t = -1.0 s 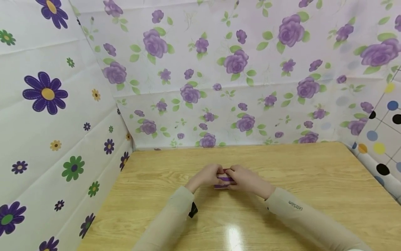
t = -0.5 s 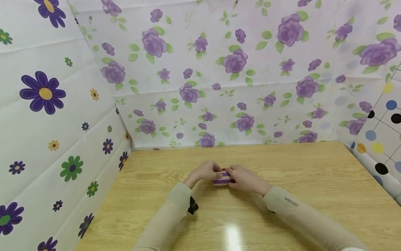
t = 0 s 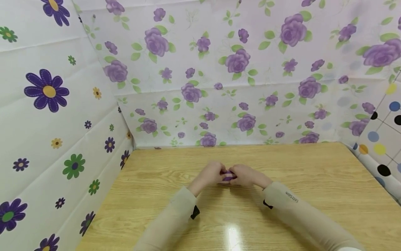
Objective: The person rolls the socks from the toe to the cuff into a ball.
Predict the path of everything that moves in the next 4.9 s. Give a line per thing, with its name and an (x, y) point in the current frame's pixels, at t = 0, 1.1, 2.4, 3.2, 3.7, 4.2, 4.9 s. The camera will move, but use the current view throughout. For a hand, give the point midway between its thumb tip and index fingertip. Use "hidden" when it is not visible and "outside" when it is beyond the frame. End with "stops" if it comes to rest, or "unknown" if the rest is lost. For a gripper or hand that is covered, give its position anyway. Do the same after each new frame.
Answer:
maroon socks with purple and cream stripes: (228, 177) (228, 179) (231, 178) (232, 173) (232, 168) stops
left hand: (223, 175) (226, 178) (226, 177) (225, 165) (227, 162) (227, 159) (226, 159)
right hand: (227, 177) (229, 180) (230, 180) (228, 172) (228, 165) (228, 161) (230, 156)

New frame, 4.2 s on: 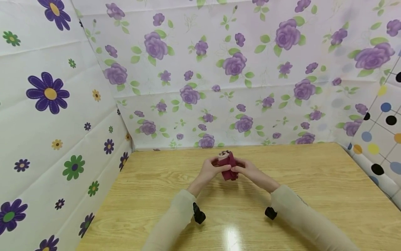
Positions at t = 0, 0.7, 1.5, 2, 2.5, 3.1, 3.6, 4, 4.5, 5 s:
maroon socks with purple and cream stripes: (227, 166) (227, 167) (227, 169) (227, 170) (230, 173) (231, 179) (222, 176) (220, 168) (216, 156) (218, 156)
left hand: (225, 160) (224, 159) (224, 163) (223, 166) (226, 173) (230, 174) (219, 166) (216, 161) (210, 150) (212, 151)
right hand: (226, 161) (228, 156) (229, 159) (232, 155) (227, 159) (229, 165) (227, 163) (231, 157) (219, 166) (227, 157)

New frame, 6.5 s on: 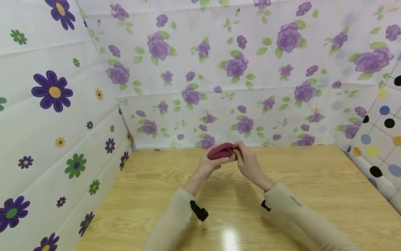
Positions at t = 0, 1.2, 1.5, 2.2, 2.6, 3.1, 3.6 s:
maroon socks with purple and cream stripes: (221, 152) (218, 152) (221, 157) (232, 167) (234, 168) (238, 173) (239, 175)
left hand: (222, 151) (215, 149) (217, 156) (227, 162) (224, 162) (229, 167) (233, 171)
right hand: (229, 149) (227, 159) (230, 155) (228, 167) (230, 167) (234, 172) (235, 174)

